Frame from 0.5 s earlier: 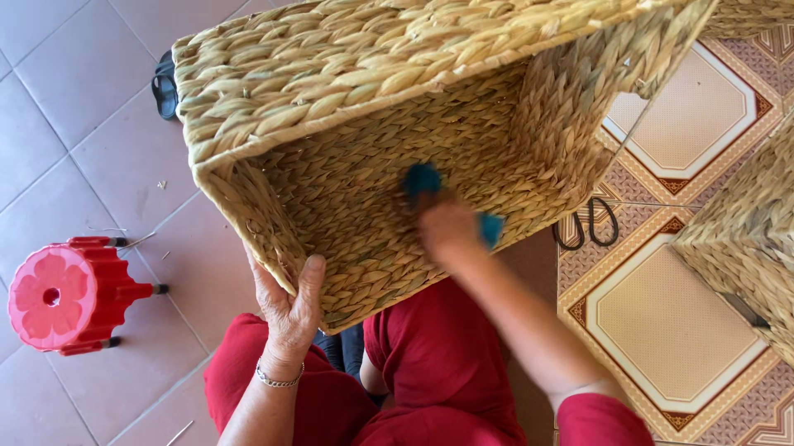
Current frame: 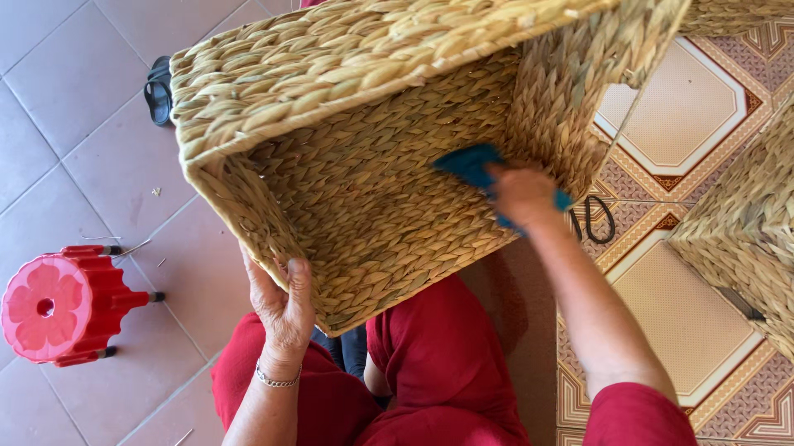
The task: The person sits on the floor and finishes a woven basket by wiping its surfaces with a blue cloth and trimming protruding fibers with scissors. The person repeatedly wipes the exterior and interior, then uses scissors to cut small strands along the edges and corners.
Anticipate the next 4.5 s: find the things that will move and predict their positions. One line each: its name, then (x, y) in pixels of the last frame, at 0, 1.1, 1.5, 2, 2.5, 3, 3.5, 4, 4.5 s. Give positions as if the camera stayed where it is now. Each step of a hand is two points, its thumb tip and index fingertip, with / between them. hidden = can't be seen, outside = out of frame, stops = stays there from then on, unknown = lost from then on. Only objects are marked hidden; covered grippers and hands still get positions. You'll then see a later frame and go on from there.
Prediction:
rectangular woven basket: (403, 146) (406, 147) (398, 155) (417, 147) (407, 145) (396, 140) (403, 141) (560, 126) (560, 150)
blue cloth: (486, 177) (408, 221) (461, 189) (344, 262) (538, 177) (405, 238) (522, 202) (479, 235) (482, 238)
left hand: (300, 260)/(250, 227) (299, 265)/(254, 232) (300, 266)/(252, 230) (306, 267)/(261, 226) (308, 263)/(261, 220) (297, 258)/(245, 222) (230, 136)/(171, 11) (604, 218)/outside (536, 100)/(506, 119)
right hand: (499, 195)/(481, 169) (414, 258)/(400, 229) (478, 212)/(460, 192) (371, 300)/(338, 274) (534, 204)/(525, 173) (434, 272)/(407, 244) (531, 228)/(527, 205) (485, 249)/(479, 224) (487, 238)/(485, 207)

